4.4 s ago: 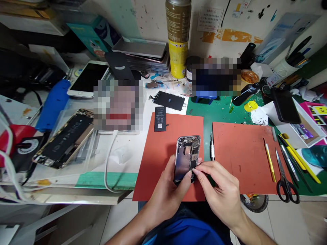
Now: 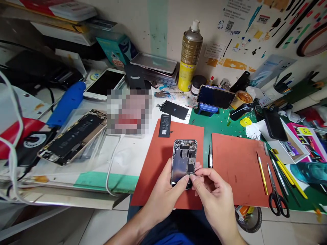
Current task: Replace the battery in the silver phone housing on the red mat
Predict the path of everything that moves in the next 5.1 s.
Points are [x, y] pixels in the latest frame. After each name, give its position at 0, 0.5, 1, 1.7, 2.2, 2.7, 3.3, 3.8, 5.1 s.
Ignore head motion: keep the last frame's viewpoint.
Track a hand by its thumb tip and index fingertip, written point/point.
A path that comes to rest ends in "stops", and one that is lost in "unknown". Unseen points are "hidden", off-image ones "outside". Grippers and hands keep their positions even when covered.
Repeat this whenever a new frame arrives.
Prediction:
left hand: [191, 172]/[188, 159] [190, 174]/[189, 162] [192, 174]/[189, 160] [192, 178]/[194, 166] [193, 179]/[194, 164] [194, 177]/[190, 162] [190, 175]/[187, 159] [187, 174]/[185, 159] [192, 174]/[186, 161]

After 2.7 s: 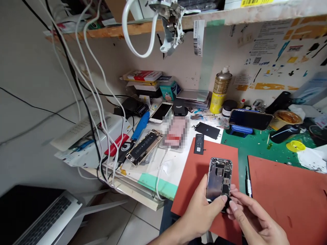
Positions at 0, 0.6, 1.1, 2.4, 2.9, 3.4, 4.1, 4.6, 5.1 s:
left hand: [232, 196]/[226, 181] [227, 194]/[222, 178] [223, 192]/[219, 176] [229, 194]/[221, 180] [229, 195]/[221, 180] [234, 196]/[224, 181] [226, 193]/[221, 178] [227, 194]/[223, 181] [225, 193]/[218, 175]
right hand: [235, 202]/[233, 192] [234, 199]/[228, 198] [229, 202]/[227, 198] [232, 198]/[228, 203] [232, 197]/[229, 205] [231, 204]/[229, 206] [225, 200]/[226, 202] [226, 204]/[227, 204] [225, 202]/[224, 198]

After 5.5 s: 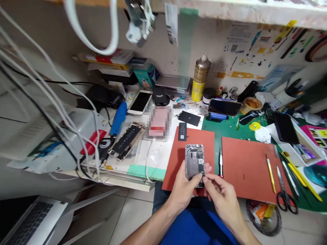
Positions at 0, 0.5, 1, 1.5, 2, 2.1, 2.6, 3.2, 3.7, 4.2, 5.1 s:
open silver phone housing: [195, 164] [198, 168] [200, 171] [200, 170] [201, 170] [201, 170] [199, 169] [195, 164] [194, 168] [194, 165] [210, 166]
silver screwdriver with red cap: [221, 161] [221, 161] [221, 161] [221, 161] [221, 161] [221, 161] [221, 161] [221, 161] [225, 160] [256, 162] [258, 164]
left hand: [204, 173]/[198, 160] [208, 178]/[201, 166] [210, 180]/[203, 168] [210, 180]/[204, 168] [211, 181]/[204, 168] [212, 181]/[204, 167] [195, 169]/[201, 160] [187, 159]/[198, 156] [184, 159]/[193, 158] [189, 153]/[192, 155] [202, 169]/[204, 165]
right hand: [204, 178]/[201, 179] [210, 182]/[207, 194] [212, 183]/[209, 199] [213, 185]/[205, 192] [212, 187]/[205, 186] [211, 187]/[205, 186] [224, 197]/[218, 197] [229, 196]/[228, 199] [226, 167]/[227, 172] [259, 171]/[258, 177] [227, 155]/[221, 162]

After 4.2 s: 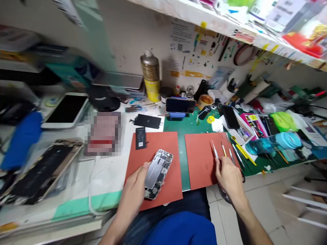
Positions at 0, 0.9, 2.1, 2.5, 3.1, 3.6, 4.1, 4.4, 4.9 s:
open silver phone housing: [157, 174] [173, 170] [168, 172] [170, 173] [168, 169] [168, 178] [168, 171] [170, 172] [165, 175]
black phone battery: [141, 138] [141, 138] [141, 138] [141, 138] [141, 138] [138, 136] [163, 141] [200, 165] [174, 185]
left hand: [149, 163]/[156, 164] [163, 178]/[169, 171] [171, 183]/[164, 178] [151, 185]/[147, 175] [150, 182]/[155, 177] [147, 180]/[153, 178] [143, 178]/[161, 162] [153, 166]/[176, 156] [148, 189]/[161, 167]
right hand: [218, 159]/[219, 164] [188, 154]/[184, 162] [186, 162]/[180, 160] [181, 154]/[177, 157] [166, 146]/[164, 149] [136, 144]/[145, 137] [164, 145]/[168, 137] [204, 170]/[210, 155] [187, 180]/[187, 175]

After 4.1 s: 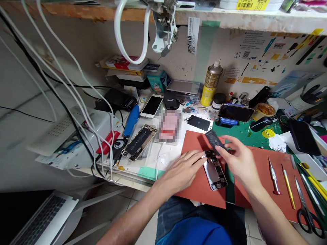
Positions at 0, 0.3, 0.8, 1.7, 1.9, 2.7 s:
open silver phone housing: [214, 171] [214, 173] [210, 174] [208, 172] [208, 172] [208, 174]
black phone battery: [215, 142] [252, 178] [223, 186] [208, 176] [208, 177] [222, 161]
left hand: [193, 168]/[209, 161] [199, 161]/[222, 159] [195, 179]/[210, 165] [194, 182]/[197, 175] [193, 181]/[200, 175] [199, 184]/[200, 163]
right hand: [215, 145]/[218, 139] [259, 186]/[264, 173] [237, 188]/[233, 183] [219, 178]/[220, 179] [218, 178]/[220, 179] [232, 168]/[231, 168]

